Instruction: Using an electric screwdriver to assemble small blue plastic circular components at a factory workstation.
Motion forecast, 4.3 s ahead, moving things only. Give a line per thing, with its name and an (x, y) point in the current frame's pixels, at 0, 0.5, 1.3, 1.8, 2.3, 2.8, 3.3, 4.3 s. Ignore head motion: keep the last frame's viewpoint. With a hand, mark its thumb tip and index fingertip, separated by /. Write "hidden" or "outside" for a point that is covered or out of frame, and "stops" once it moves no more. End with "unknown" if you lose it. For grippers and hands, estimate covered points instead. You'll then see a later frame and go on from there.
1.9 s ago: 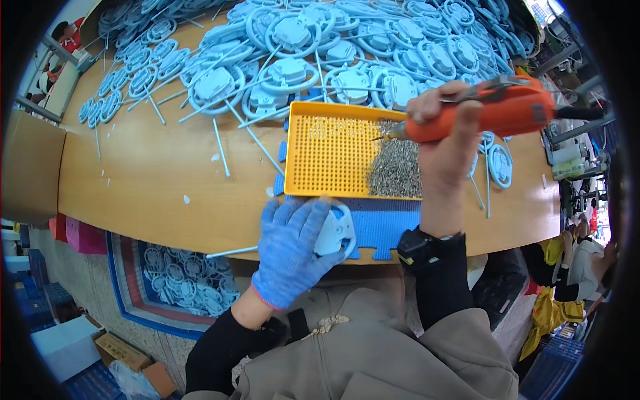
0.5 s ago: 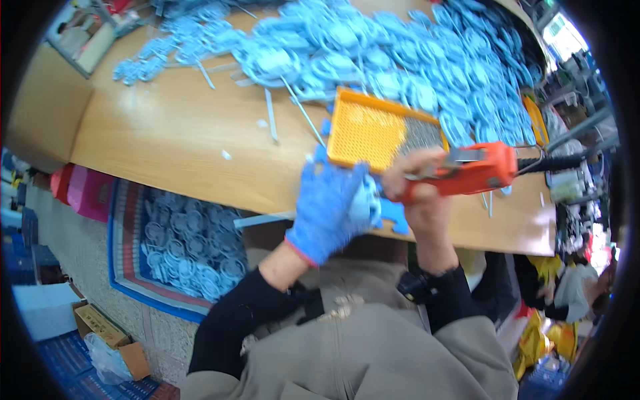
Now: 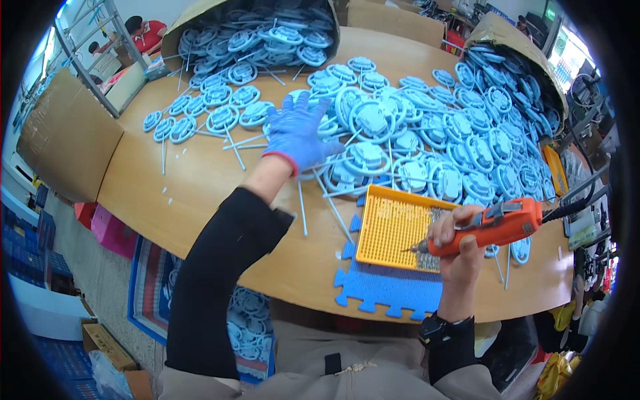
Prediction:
orange electric screwdriver: (487, 227) (497, 218) (485, 196) (478, 192) (504, 246) (472, 284) (482, 272) (481, 198)
blue plastic wheel with rod: hidden (332, 136) (361, 299) (376, 296) (384, 293) (384, 294) (334, 312) hidden
blue plastic wheel with rod: hidden (307, 121) (302, 151) (302, 151) (302, 151) (302, 151) (302, 151) (345, 239)
left hand: (337, 146)/(330, 96) (320, 165)/(327, 146) (329, 312)/(338, 302) (355, 327)/(354, 310) (392, 306)/(392, 272) (395, 306)/(389, 265) (348, 326)/(344, 284) (333, 233)/(336, 216)
right hand: (470, 244)/(461, 212) (483, 227)/(472, 205) (464, 187)/(460, 182) (452, 186)/(456, 183) (499, 248)/(481, 221) (431, 295)/(438, 275) (470, 282)/(458, 256) (463, 189)/(461, 186)

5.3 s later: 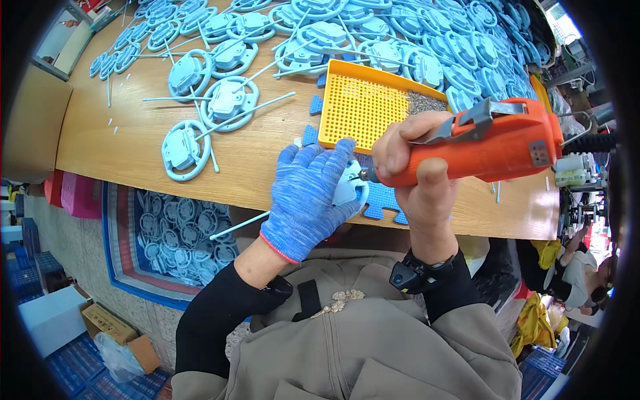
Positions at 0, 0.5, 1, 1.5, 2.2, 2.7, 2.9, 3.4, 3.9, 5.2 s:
orange electric screwdriver: (470, 145) (455, 137) (490, 95) (464, 61) (494, 70) (483, 96) (486, 100) (495, 126) (494, 124) (508, 141)
blue plastic wheel with rod: (338, 186) (338, 187) (240, 221) hidden hidden hidden hidden hidden hidden hidden
blue plastic wheel with rod: (229, 102) (229, 102) (229, 102) (229, 102) (229, 102) (229, 102) (229, 102) (229, 102) (229, 102) (311, 179)
left hand: (358, 196)/(347, 142) (358, 201)/(345, 149) (248, 229)/(227, 172) (188, 164)/(165, 128) (265, 191)/(257, 148) (225, 241)/(223, 235) (244, 246)/(242, 239) (241, 239)/(238, 229) (240, 236)/(235, 224) (308, 198)/(317, 137)
right hand: (432, 171)/(407, 131) (384, 163)/(386, 131) (482, 100)/(454, 82) (441, 44)/(435, 49) (483, 52)/(462, 44) (503, 86)/(466, 60) (501, 90)/(461, 59) (514, 120)/(476, 82) (506, 122)/(472, 89) (525, 169)/(465, 103)

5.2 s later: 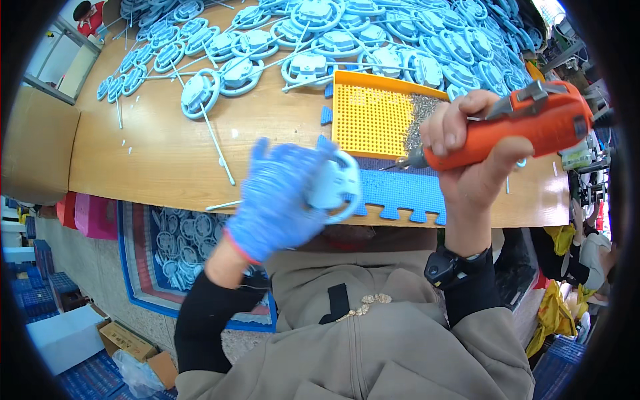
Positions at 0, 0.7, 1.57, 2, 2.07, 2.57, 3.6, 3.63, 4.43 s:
orange electric screwdriver: (505, 128) (448, 144) (511, 132) (544, 162) (548, 158) (533, 137) (538, 111) stops
blue plastic wheel with rod: (326, 186) (352, 194) hidden hidden hidden hidden hidden hidden hidden
left hand: (324, 205)/(328, 145) (361, 209)/(353, 156) (311, 232)/(318, 197) (384, 277)/(408, 262) (384, 277)/(407, 261) (403, 272)/(421, 248) (394, 330)/(391, 327) (399, 330)/(395, 327) (363, 232)/(360, 229)
right hand: (524, 152)/(462, 98) (428, 168)/(394, 139) (486, 133)/(477, 108) (521, 147)/(516, 138) (521, 146)/(517, 138) (500, 140)/(508, 126) (408, 382)/(401, 385) (406, 382)/(399, 384) (410, 280)/(409, 281)

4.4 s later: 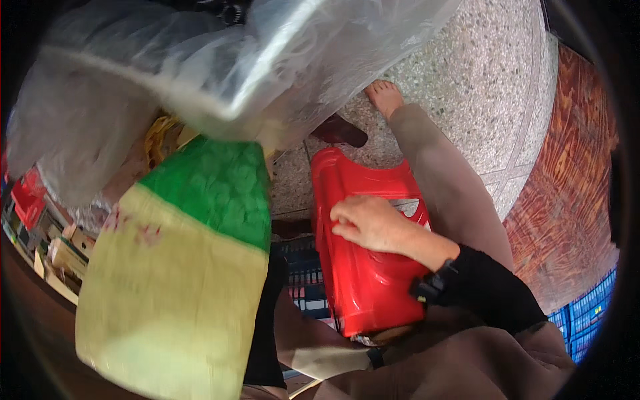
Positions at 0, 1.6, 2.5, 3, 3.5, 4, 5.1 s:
blue plastic wheel with rod: hidden hidden (297, 382) outside outside outside outside
left hand: (279, 205)/(277, 199) (309, 217)/(303, 214) (300, 398)/(297, 394) outside outside outside outside
right hand: (338, 228)/(341, 217) (321, 218)/(321, 209) (300, 260)/(318, 242) (243, 290)/(236, 269) outside outside outside

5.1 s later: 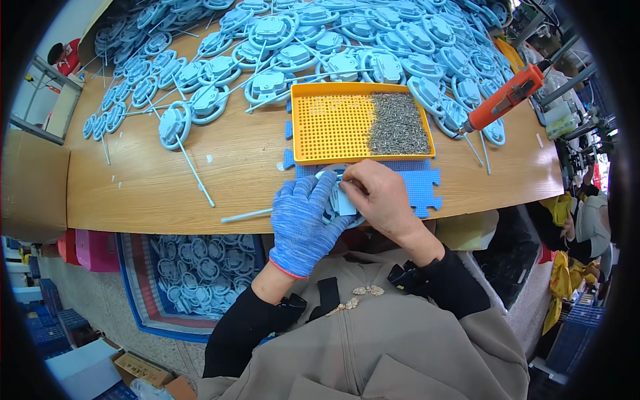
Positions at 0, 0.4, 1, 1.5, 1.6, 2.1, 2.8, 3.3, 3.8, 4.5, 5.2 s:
orange electric screwdriver: (505, 99) (505, 99) (505, 99) (514, 108) (519, 99) (424, 47) (418, 51) (452, 68) (437, 132) (457, 88) (411, 51)
blue plastic wheel with rod: (338, 199) (344, 195) (344, 193) (346, 194) (344, 192) (343, 193) (343, 193) (346, 192) (348, 196) (238, 237) hidden
blue plastic wheel with rod: (269, 88) (269, 88) (269, 88) (269, 88) (269, 88) (273, 88) (251, 136) (243, 139) (243, 139) (243, 139) (252, 159)
left hand: (347, 215)/(331, 174) (348, 216)/(335, 179) (351, 221)/(358, 194) (361, 215)/(364, 194) (361, 219)/(363, 191) (268, 96)/(279, 69) (248, 158)/(253, 115) (364, 206)/(348, 160) (366, 204)/(356, 162) (256, 239)/(231, 194) (257, 186)/(265, 136)
right hand: (346, 186)/(351, 178) (351, 213)/(358, 184) (479, 151)/(501, 135) (497, 104)/(500, 92) (507, 102)/(501, 85) (395, 45)/(394, 41) (394, 44)/(392, 54) (462, 64)/(433, 52) (421, 154)/(401, 135) (442, 85)/(426, 84) (391, 40)/(387, 50)

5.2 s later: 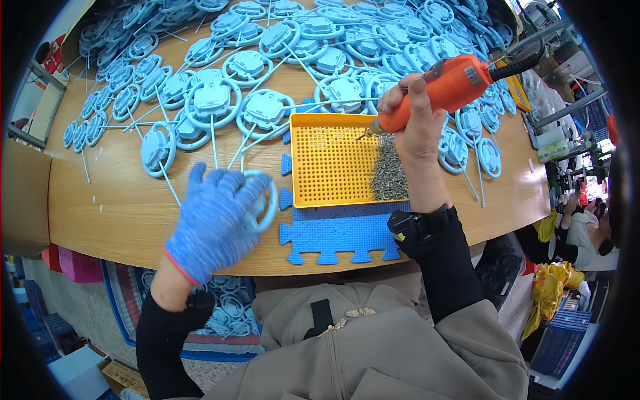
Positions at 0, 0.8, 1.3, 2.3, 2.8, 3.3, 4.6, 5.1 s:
orange electric screwdriver: (435, 95) (491, 160) (475, 222) (450, 269) (449, 118) (433, 94) (454, 232) (446, 229)
blue plastic wheel with rod: (246, 202) (335, 250) (333, 250) (333, 243) hidden hidden hidden hidden
blue plastic wheel with rod: (266, 113) (266, 113) (266, 113) (266, 113) (266, 113) (261, 123) (333, 248) (334, 252)
left hand: (251, 229)/(261, 177) (355, 231)/(351, 187) (348, 257)/(349, 229) (345, 260)/(343, 210) (233, 303)/(207, 260) (248, 162)/(252, 130) (347, 259)/(340, 214) (352, 254)/(352, 214)
right hand: (415, 80)/(405, 87) (529, 167)/(465, 129) (514, 262)/(434, 204) (385, 303)/(386, 260) (431, 113)/(415, 101) (408, 82)/(400, 84) (441, 267)/(402, 213) (410, 268)/(391, 220)

